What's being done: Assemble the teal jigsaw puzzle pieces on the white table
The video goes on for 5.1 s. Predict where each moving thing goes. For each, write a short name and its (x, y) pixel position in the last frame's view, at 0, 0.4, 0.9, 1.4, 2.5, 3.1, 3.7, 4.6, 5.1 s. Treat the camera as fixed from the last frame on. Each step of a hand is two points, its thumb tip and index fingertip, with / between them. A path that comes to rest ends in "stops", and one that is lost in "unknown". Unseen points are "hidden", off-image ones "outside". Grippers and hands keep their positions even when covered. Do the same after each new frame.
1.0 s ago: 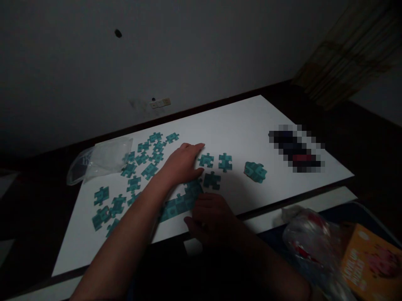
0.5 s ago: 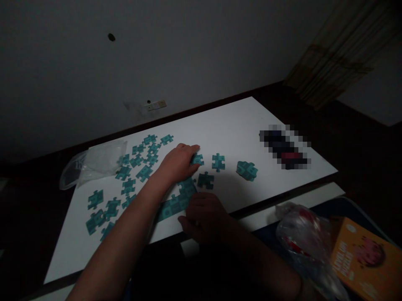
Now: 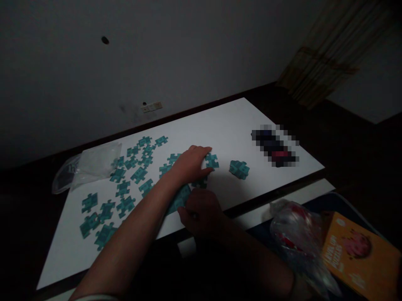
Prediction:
left hand: (209, 169)/(214, 151) (210, 169)/(212, 150) (211, 168)/(210, 151) (209, 165)/(208, 148) (198, 166)/(219, 151) (199, 163)/(219, 153) (210, 166)/(209, 161) (203, 167)/(221, 161) (205, 161)/(202, 156)
right hand: (180, 210)/(194, 220) (180, 208)/(194, 219) (180, 209)/(194, 219) (180, 210)/(195, 220) (180, 210)/(194, 219) (180, 210)/(195, 219) (180, 209)/(194, 218) (211, 201)/(222, 216) (206, 190)/(201, 183)

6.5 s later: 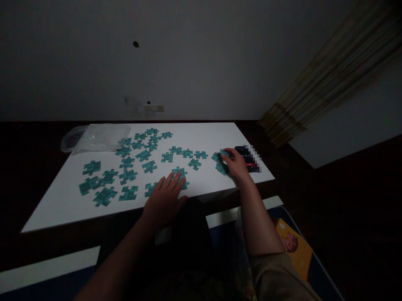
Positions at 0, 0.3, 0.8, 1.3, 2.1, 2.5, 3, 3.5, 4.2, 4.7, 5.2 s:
teal jigsaw piece: (225, 153) (222, 149) (217, 149) stops
teal jigsaw piece: (222, 168) (222, 168) (222, 167) (226, 171) (215, 177) (215, 177) (195, 183) (195, 182) (195, 183) (193, 183) (214, 176)
teal jigsaw piece: hidden hidden hidden hidden (227, 169) (228, 172) (213, 175) (213, 175) (213, 175) (213, 175) (228, 173)
left hand: (182, 195)/(187, 180) (183, 195)/(187, 180) (184, 196)/(187, 181) (182, 195)/(186, 180) (182, 195)/(186, 180) (183, 195)/(184, 179) (180, 198)/(183, 191) stops
right hand: (222, 154)/(222, 151) (220, 151)/(221, 148) (221, 168)/(222, 159) (229, 176)/(227, 173) (224, 177)/(222, 172) (230, 176)/(232, 170) (196, 179)/(193, 176) (195, 178)/(193, 175) (193, 177)/(196, 177) (193, 178)/(194, 176) (231, 172)/(231, 166)

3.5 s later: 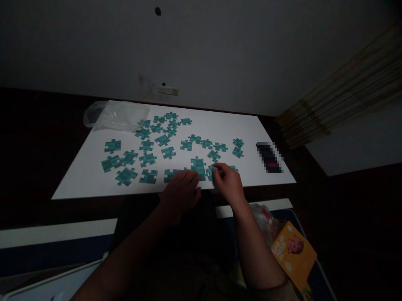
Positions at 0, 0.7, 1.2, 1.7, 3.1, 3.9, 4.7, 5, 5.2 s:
teal jigsaw piece: (212, 173) (212, 174) (209, 174) (232, 170) (225, 171) (217, 171) (244, 167) hidden hidden
teal jigsaw piece: (234, 169) (234, 169) (234, 169) (248, 169) (250, 171) hidden hidden hidden hidden
right hand: (214, 170)/(211, 166) (213, 169)/(214, 168) (212, 169)/(212, 168) (253, 169)/(252, 162) (231, 173)/(224, 167) (225, 165)/(221, 160) (249, 164)/(245, 157) (235, 156)/(237, 149) (234, 159)/(236, 152)

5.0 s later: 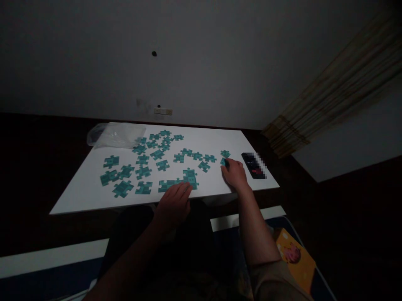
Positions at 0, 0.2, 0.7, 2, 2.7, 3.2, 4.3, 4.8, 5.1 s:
teal jigsaw piece: (225, 154) (225, 154) (223, 156) (228, 163) stops
teal jigsaw piece: (224, 162) (223, 166) hidden (230, 172) stops
left hand: (186, 200)/(194, 189) (186, 200)/(195, 189) (186, 200)/(194, 188) (143, 198)/(147, 182) (121, 202)/(125, 182) (126, 200)/(126, 184) (128, 196)/(125, 182) (125, 197)/(127, 179) (125, 197)/(128, 180)
right hand: (224, 166)/(226, 160) (223, 169)/(225, 162) (222, 159)/(222, 153) (171, 189)/(166, 178) (172, 187)/(169, 182) (172, 186)/(170, 182) (184, 180)/(181, 175) stops

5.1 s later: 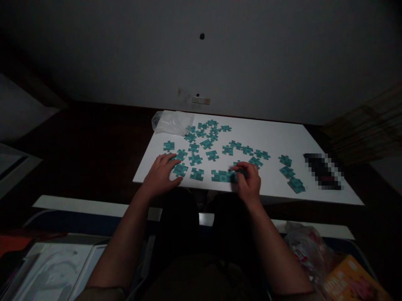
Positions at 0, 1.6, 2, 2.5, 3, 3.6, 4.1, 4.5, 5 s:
left hand: (180, 178)/(181, 163) (175, 167)/(182, 162) (171, 177)/(181, 160) (178, 175)/(185, 161) (179, 175)/(187, 167) (171, 181)/(180, 165) (178, 176)/(181, 165) (180, 178)/(185, 165) (175, 175)/(184, 166)

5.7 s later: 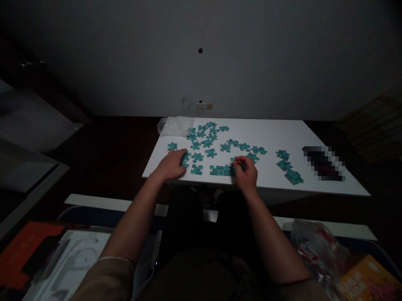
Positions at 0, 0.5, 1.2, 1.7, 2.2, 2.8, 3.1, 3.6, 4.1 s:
teal jigsaw piece: (185, 166) (184, 167) (197, 159) (216, 162) stops
left hand: (182, 169)/(187, 152) (180, 173)/(191, 163) (198, 159)/(201, 157) (217, 161)/(220, 158) (216, 163)/(219, 160) (225, 182)/(221, 167) (230, 188)/(226, 168) (208, 178)/(206, 158) (170, 163)/(168, 156)
right hand: (236, 164)/(235, 161) (236, 164)/(235, 162) (235, 163)/(234, 161) (235, 163)/(233, 161) (233, 165)/(231, 162) (234, 165)/(231, 161) (242, 174)/(239, 168) (229, 179)/(230, 166) (222, 171)/(221, 162)

